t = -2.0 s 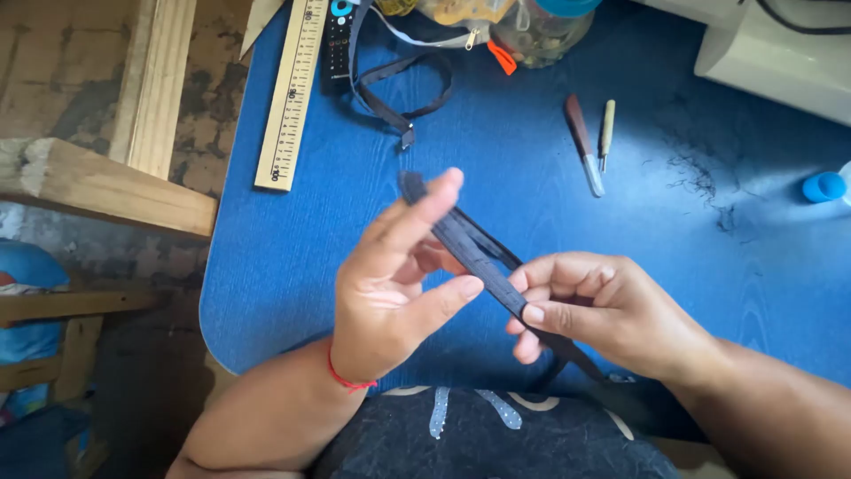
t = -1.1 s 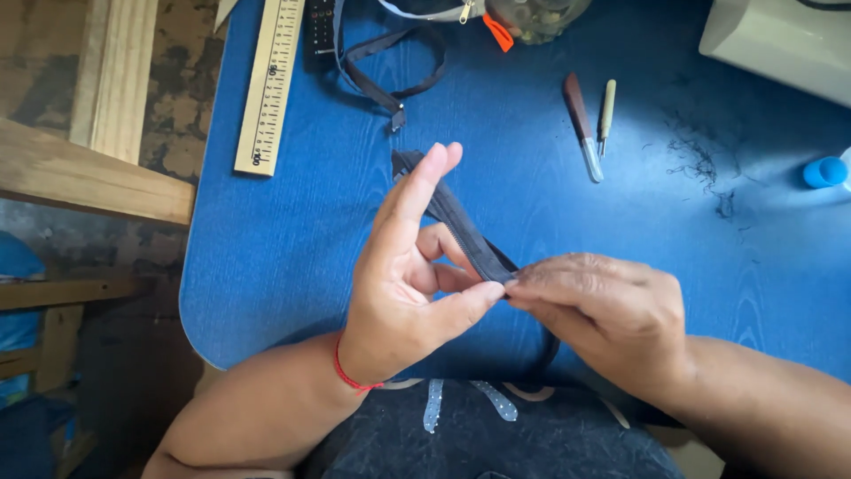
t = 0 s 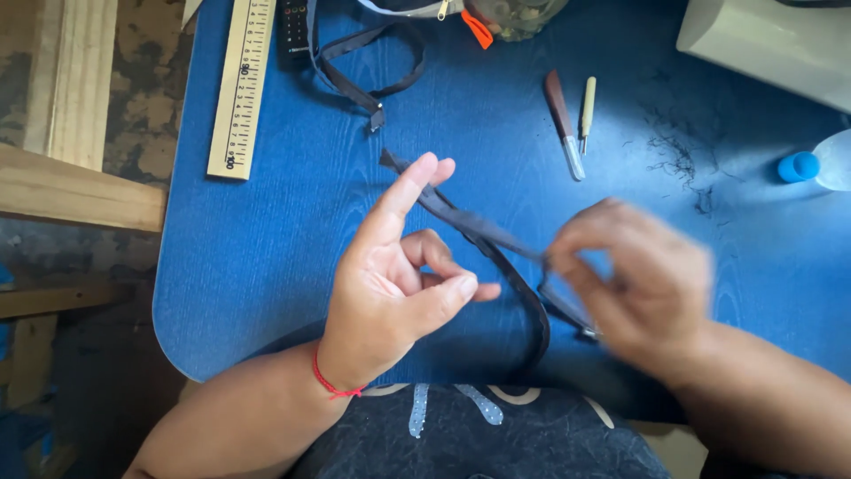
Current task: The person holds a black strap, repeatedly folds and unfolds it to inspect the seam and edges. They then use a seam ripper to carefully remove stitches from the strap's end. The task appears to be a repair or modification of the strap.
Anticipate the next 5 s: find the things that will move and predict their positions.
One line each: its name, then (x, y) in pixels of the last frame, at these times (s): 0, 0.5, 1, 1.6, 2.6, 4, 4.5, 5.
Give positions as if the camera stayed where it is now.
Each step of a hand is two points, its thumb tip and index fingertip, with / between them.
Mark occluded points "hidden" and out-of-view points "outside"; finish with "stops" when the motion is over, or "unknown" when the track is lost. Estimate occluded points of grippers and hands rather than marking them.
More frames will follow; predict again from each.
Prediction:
dark gray zipper strap: (465, 224) (457, 249) (467, 255) (466, 249) (486, 261) (476, 260) (478, 259) (477, 270)
left hand: (475, 283)/(432, 164) (482, 277)/(480, 220) (466, 278)/(474, 206) (468, 274)/(464, 207) (502, 298)/(505, 231) (461, 261)/(468, 234) (509, 315)/(488, 232) (498, 319)/(486, 238)
right hand: (561, 249)/(556, 262) (534, 277)/(534, 285) (538, 302)/(543, 275) (511, 299)/(514, 263) (517, 296)/(505, 282) (524, 327)/(535, 304) (514, 324)/(521, 309) (693, 170)/(709, 122)

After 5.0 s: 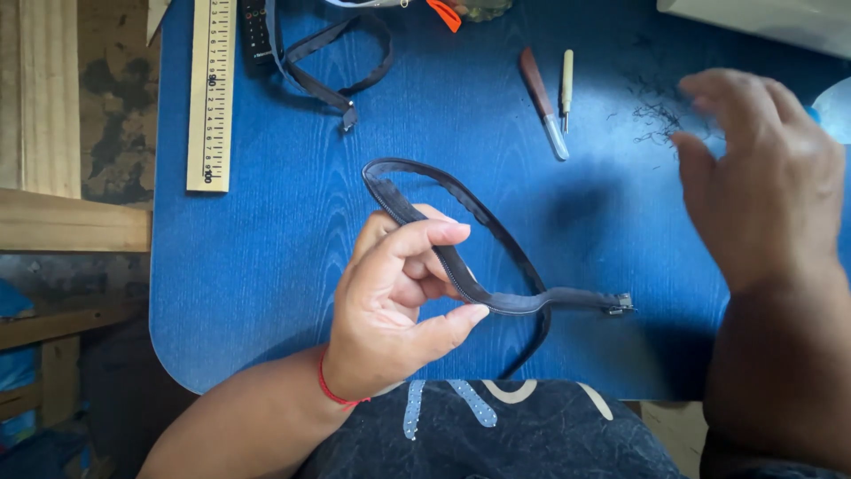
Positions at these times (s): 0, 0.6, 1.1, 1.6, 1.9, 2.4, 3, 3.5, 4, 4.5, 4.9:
dark gray zipper strap: (455, 266) (428, 254) (436, 261) (446, 268) (445, 256) (441, 252) (451, 255) (454, 256) (457, 267) (490, 275) (488, 289)
left hand: (482, 314)/(460, 233) (437, 326)/(416, 339) (454, 326)/(420, 335) (445, 327)/(440, 343) (465, 316)/(443, 323) (464, 317)/(434, 321) (473, 308)/(447, 325) (477, 305)/(447, 321) (465, 311)/(452, 337) (468, 340)/(478, 349) (450, 280)/(488, 274)
right hand: (681, 138)/(694, 86) (532, 339)/(535, 333) (494, 368)/(504, 334) (492, 332)/(485, 318) (494, 331)/(487, 320) (689, 128)/(697, 124) (490, 328)/(495, 312) (524, 284)/(528, 288) (569, 254)/(573, 250) (502, 298)/(534, 273) (525, 297)/(532, 285)

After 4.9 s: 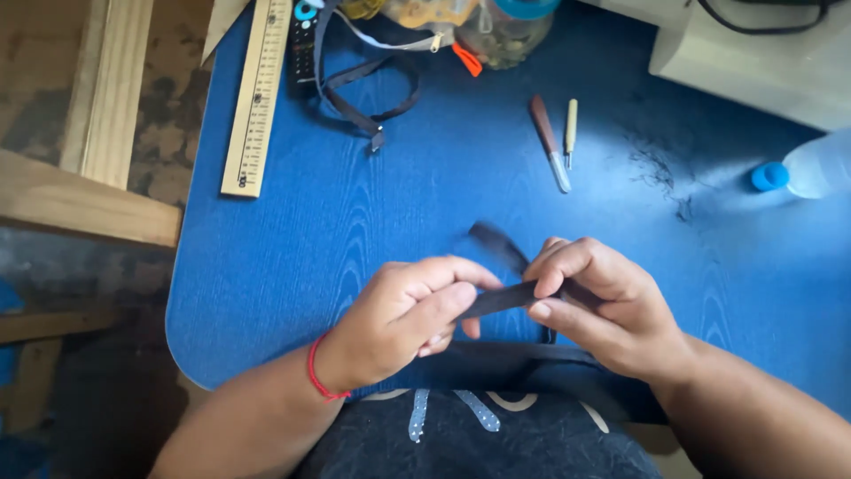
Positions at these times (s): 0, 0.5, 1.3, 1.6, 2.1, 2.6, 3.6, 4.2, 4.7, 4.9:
dark gray zipper strap: (503, 298) (499, 303) (503, 285) (509, 291) (516, 296) (507, 312) (496, 339) (505, 338) (504, 308) (499, 312)
left hand: (469, 287)/(501, 287) (479, 308)/(472, 332) (486, 294)/(486, 317) (485, 294)/(486, 307) (486, 296)/(490, 310) (486, 312)/(498, 295) (491, 333)/(499, 322) (496, 336)/(496, 328) (487, 303)/(466, 309) (482, 309)/(464, 311)
right hand: (536, 306)/(543, 295) (530, 281)/(527, 289) (496, 302)/(502, 302) (572, 244)/(564, 257) (542, 324)/(565, 285) (534, 335)/(542, 304) (518, 339)/(511, 327) (668, 199)/(666, 197) (508, 326)/(535, 295) (512, 325)/(519, 295)

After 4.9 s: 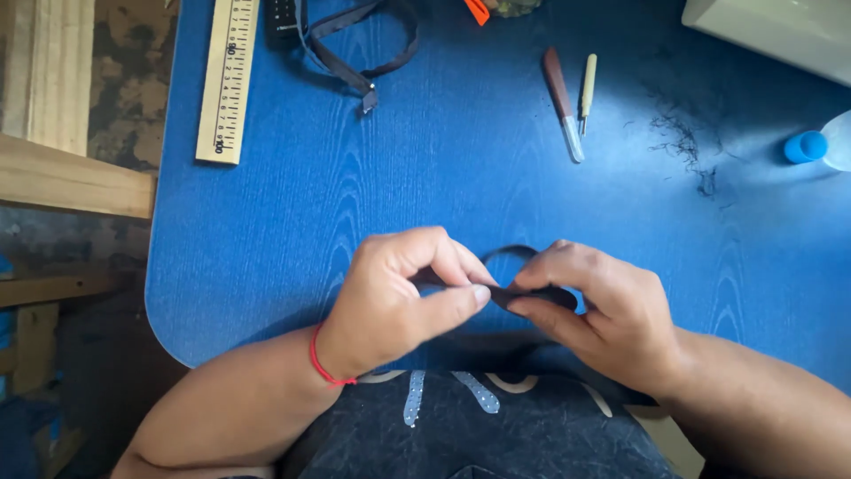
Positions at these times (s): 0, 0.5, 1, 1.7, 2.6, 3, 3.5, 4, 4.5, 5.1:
dark gray zipper strap: (503, 295) (507, 292) (516, 284) (521, 291) (505, 311) (517, 324) (514, 318) (516, 329) (496, 322) (506, 329)
left hand: (484, 292)/(464, 295) (498, 317)/(501, 292) (493, 307)/(497, 305) (496, 312)/(503, 307) (482, 303)/(483, 298) (467, 318)/(495, 310) (489, 316)/(502, 311) (482, 329)/(495, 323) (468, 334)/(478, 329) (468, 341)/(470, 330)
right hand: (516, 308)/(526, 277) (539, 293)/(538, 281) (649, 308)/(599, 294) (702, 157)/(685, 175) (518, 339)/(545, 284) (540, 345)/(559, 304) (526, 336)/(522, 313) (591, 296)/(583, 298) (512, 327)/(514, 316) (824, 100)/(809, 106)

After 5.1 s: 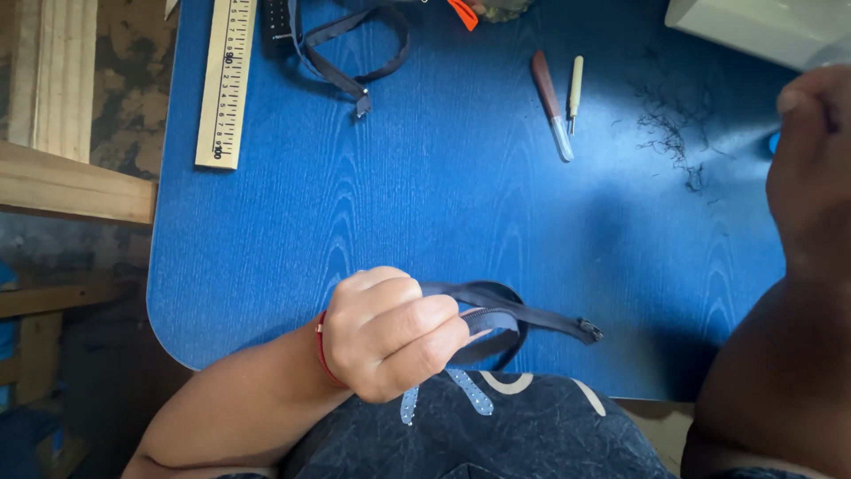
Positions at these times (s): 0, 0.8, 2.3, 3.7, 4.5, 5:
dark gray zipper strap: (492, 319) (510, 297) (488, 288) (514, 285) (496, 289) (504, 288)
left hand: (454, 331)/(458, 321) (460, 318)/(445, 324) (481, 305)/(490, 287) (482, 295)/(498, 281) (470, 293)/(471, 275) (475, 293)/(471, 288)
right hand: (801, 94)/(788, 99) (535, 310)/(546, 277) (527, 292)/(522, 279) (635, 193)/(616, 185) (530, 320)/(531, 300) (528, 312)/(532, 272)

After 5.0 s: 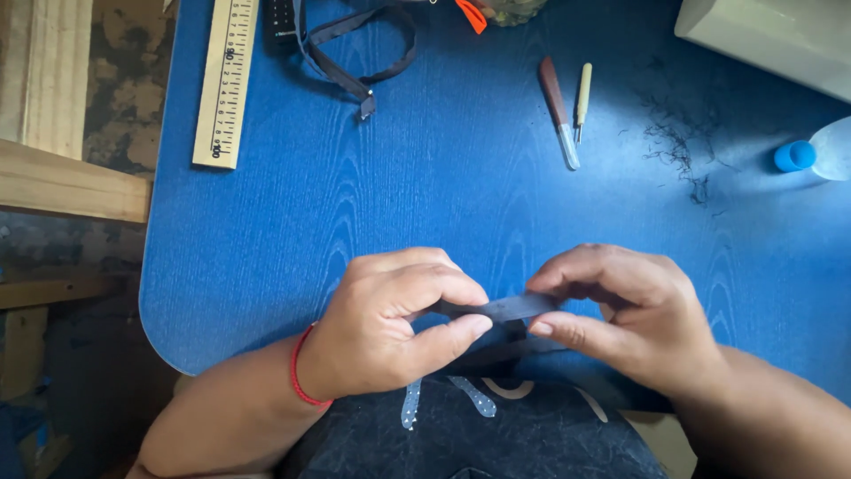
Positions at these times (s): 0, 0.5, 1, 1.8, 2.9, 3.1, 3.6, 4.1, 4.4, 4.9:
dark gray zipper strap: (512, 307) (508, 292) (510, 308) (504, 310) (476, 333) (479, 312) (512, 340) (507, 356) (498, 347) (502, 355)
left hand: (484, 314)/(480, 309) (499, 314)/(506, 308) (494, 312)/(496, 310) (482, 316)/(472, 314) (412, 368)/(384, 351) (393, 312)/(388, 342) (459, 349)/(464, 342) (472, 361)/(484, 361) (470, 366)/(492, 349) (462, 375)/(474, 359)
right hand: (535, 331)/(540, 289) (510, 312)/(514, 300) (718, 179)/(721, 145) (525, 311)/(528, 295) (547, 316)/(571, 326) (558, 314)/(590, 325) (555, 336)/(574, 340) (530, 358)/(536, 346) (522, 356)/(512, 343) (575, 328)/(571, 330)

